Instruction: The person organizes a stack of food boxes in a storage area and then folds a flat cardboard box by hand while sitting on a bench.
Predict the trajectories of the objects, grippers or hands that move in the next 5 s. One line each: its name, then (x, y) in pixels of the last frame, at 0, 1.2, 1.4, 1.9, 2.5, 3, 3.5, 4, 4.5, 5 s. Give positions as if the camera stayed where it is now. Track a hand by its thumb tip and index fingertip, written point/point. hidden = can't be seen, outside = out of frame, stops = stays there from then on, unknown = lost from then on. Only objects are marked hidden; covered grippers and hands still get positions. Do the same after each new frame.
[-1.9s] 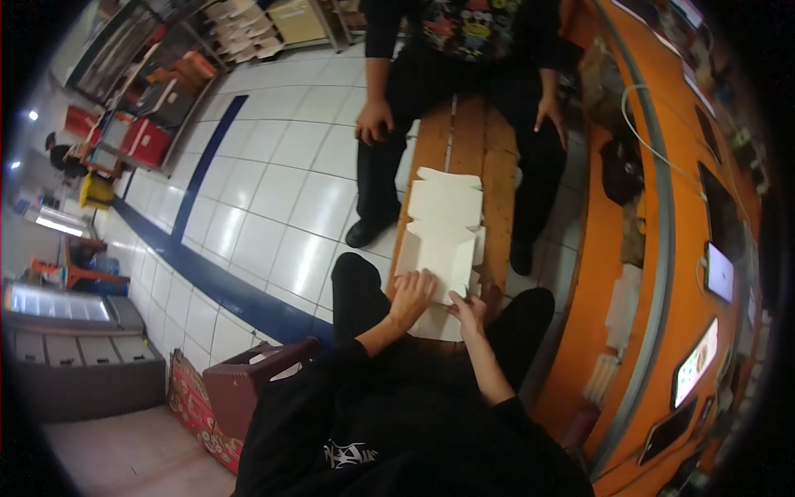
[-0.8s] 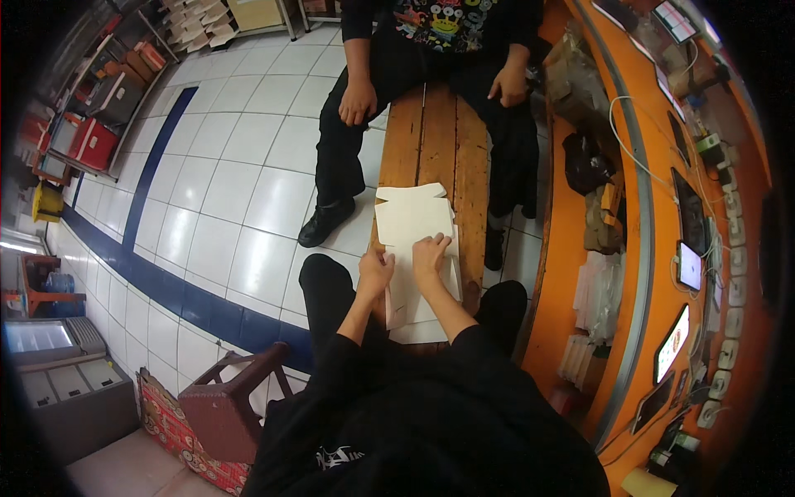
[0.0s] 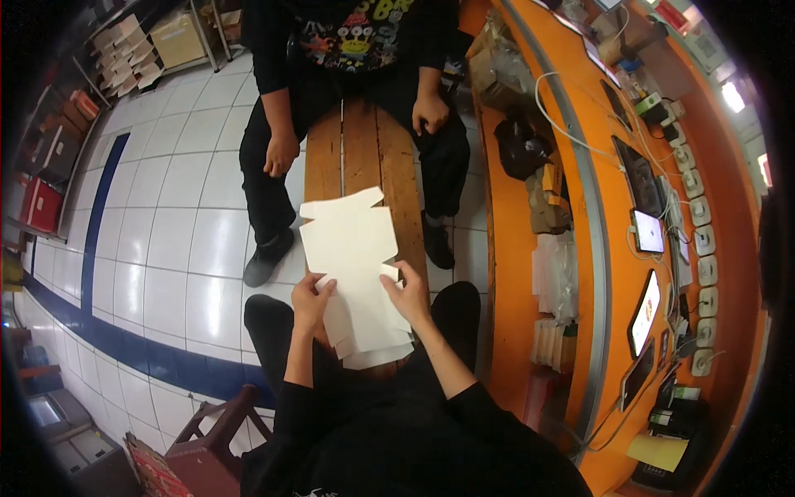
stack of flat cardboard box blanks: (355, 271) (350, 273) (348, 278) (363, 282) (363, 298) (370, 293) (348, 308) (372, 287) (365, 293) (357, 302)
left hand: (334, 283)/(326, 279) (351, 270)/(326, 258) (307, 254)/(278, 248) (327, 250)/(328, 240) (337, 263)/(334, 256) (342, 253)/(345, 251) (323, 256)/(326, 254) (339, 244)/(331, 242) (334, 239)/(322, 235) (322, 246)/(314, 244)
right hand: (385, 275)/(393, 272) (373, 278)/(377, 271) (374, 282)/(377, 276) (390, 244)/(393, 244) (366, 262)/(368, 259) (392, 255)/(399, 244) (350, 288)/(349, 271) (394, 218)/(393, 213) (377, 230)/(381, 230) (365, 230)/(367, 229)

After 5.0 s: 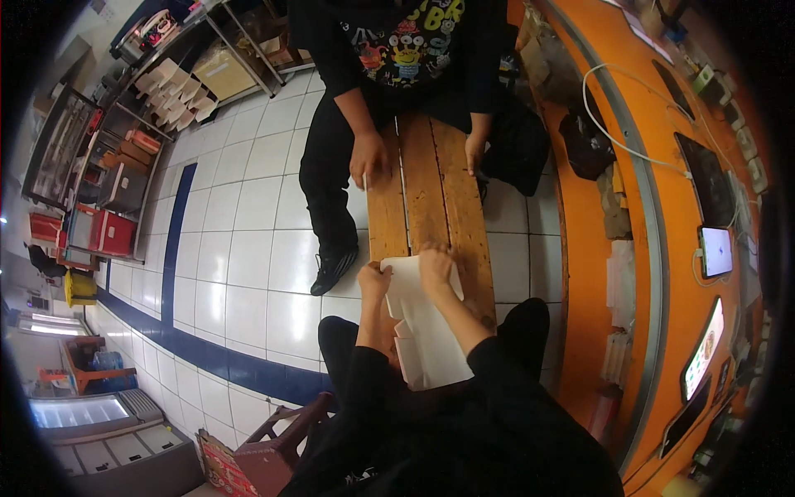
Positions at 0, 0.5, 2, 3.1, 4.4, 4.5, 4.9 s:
stack of flat cardboard box blanks: (426, 322) (428, 319) (443, 317) (439, 326) (428, 311) (429, 302) (427, 324)
left hand: (391, 269)/(383, 267) (391, 262)/(386, 260) (426, 265)/(425, 253) (419, 322)/(412, 306) (411, 312)/(409, 299) stops
right hand: (432, 251)/(435, 250) (432, 250)/(435, 246) (444, 278)/(436, 256) (459, 314)/(463, 296) (447, 286)/(451, 276) (450, 288)/(451, 277) (443, 299)/(438, 286)

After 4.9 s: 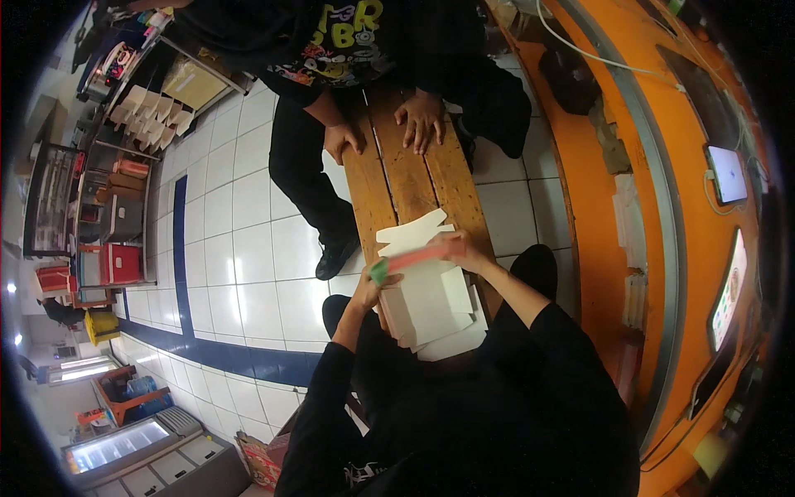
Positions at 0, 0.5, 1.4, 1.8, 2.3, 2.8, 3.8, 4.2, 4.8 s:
stack of flat cardboard box blanks: (425, 288) (395, 278) (384, 429) (376, 436) (362, 310) (408, 264) (421, 289) (434, 301) (410, 267)
left hand: (401, 277)/(401, 261) (373, 280)/(382, 265) (382, 401)/(382, 391) (368, 393)/(375, 384) (373, 310)/(365, 290) (425, 310)/(419, 286) (433, 322)/(435, 315) (419, 309)/(401, 297) (419, 290)/(398, 276)
right hand: (438, 260)/(431, 247) (437, 286)/(426, 263) (414, 378)/(412, 377) (414, 375)/(409, 372) (448, 336)/(442, 303) (455, 297)/(443, 287) (458, 320)/(450, 314) (473, 287)/(483, 274) (454, 262)/(473, 235)

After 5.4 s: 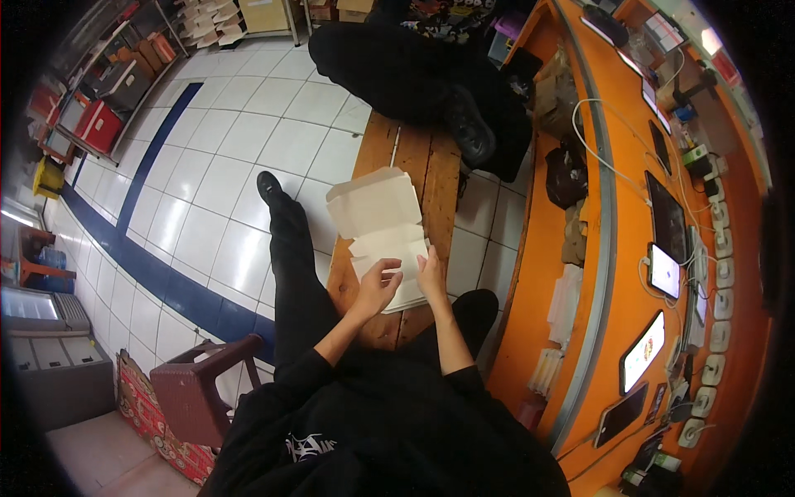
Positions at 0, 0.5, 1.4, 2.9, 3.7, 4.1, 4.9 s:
stack of flat cardboard box blanks: (400, 267) (397, 241) stops
printed cardboard food box: (381, 234) (327, 225) (390, 193) (351, 236) (331, 261) (334, 274) (332, 277)
left hand: (400, 275)/(397, 262) (330, 233)/(334, 226) (367, 277)/(364, 265) (353, 284)/(353, 281) (343, 266)/(339, 257) (374, 281)/(368, 272) (364, 280)/(359, 270)
right hand: (420, 253)/(426, 255) (355, 307)/(348, 270) (400, 267)/(398, 259) (360, 299)/(365, 275) (363, 296)/(370, 278) (385, 277)/(390, 273) (379, 278)/(384, 277)

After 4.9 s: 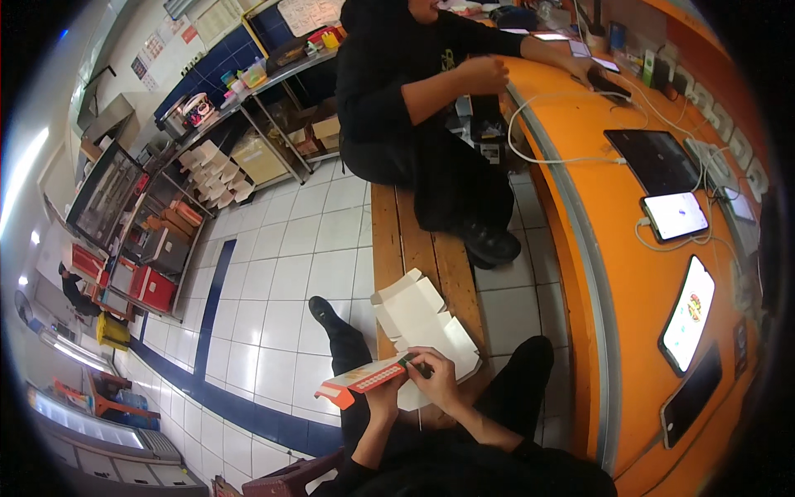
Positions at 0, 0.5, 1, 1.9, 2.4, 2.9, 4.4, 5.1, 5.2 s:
printed cardboard food box: (371, 375) (369, 373) (394, 340) (410, 384) (416, 379) (414, 381) (414, 382) (406, 343) (400, 347)
left hand: (402, 370)/(397, 363) (402, 366)/(398, 360) (368, 359)/(375, 351) (436, 372)/(434, 371) (431, 374)/(432, 367) (431, 373)/(433, 368) (425, 366)/(422, 360) (432, 375)/(431, 369) (433, 379)/(427, 374)
right hand: (410, 365)/(414, 363) (411, 366)/(411, 359) (429, 352)/(433, 332) (442, 366)/(444, 349) (438, 368)/(436, 352) (436, 377)/(431, 369) (429, 364)/(427, 356) (466, 338)/(459, 311) (453, 345)/(445, 326)

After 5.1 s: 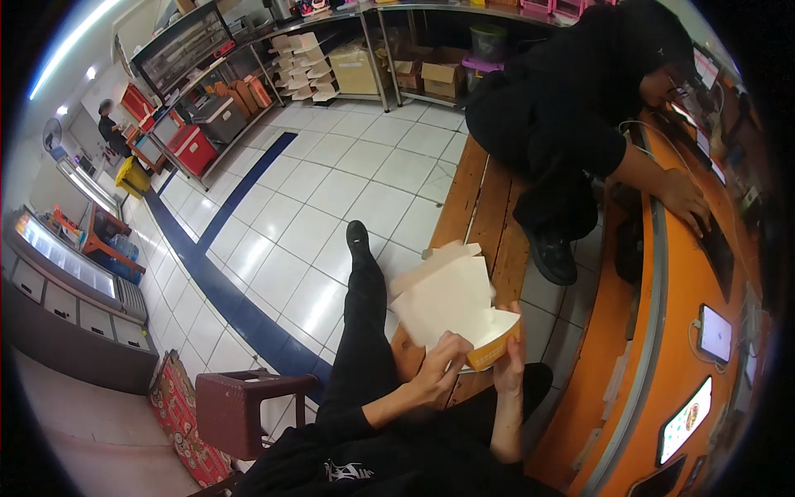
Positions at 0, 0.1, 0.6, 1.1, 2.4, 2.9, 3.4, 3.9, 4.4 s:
printed cardboard food box: (456, 314) (448, 315) (475, 329) (477, 354) (435, 359) (433, 357) (444, 367) (436, 363) (448, 339)
left hand: (465, 357)/(468, 351) (466, 362)/(464, 354) (464, 376)/(462, 369) (468, 415)/(468, 390) (458, 353)/(463, 334) (461, 352)/(465, 336) (456, 349)/(466, 337) (450, 344)/(454, 339) (458, 351)/(453, 338)
right hand: (514, 337)/(515, 308) (498, 338)/(495, 315) (513, 331)/(493, 318) (499, 339)/(495, 335) (475, 352)/(480, 344) (486, 348)/(485, 339) (465, 353)/(468, 349) (459, 359)/(461, 355) (468, 354)/(470, 348)

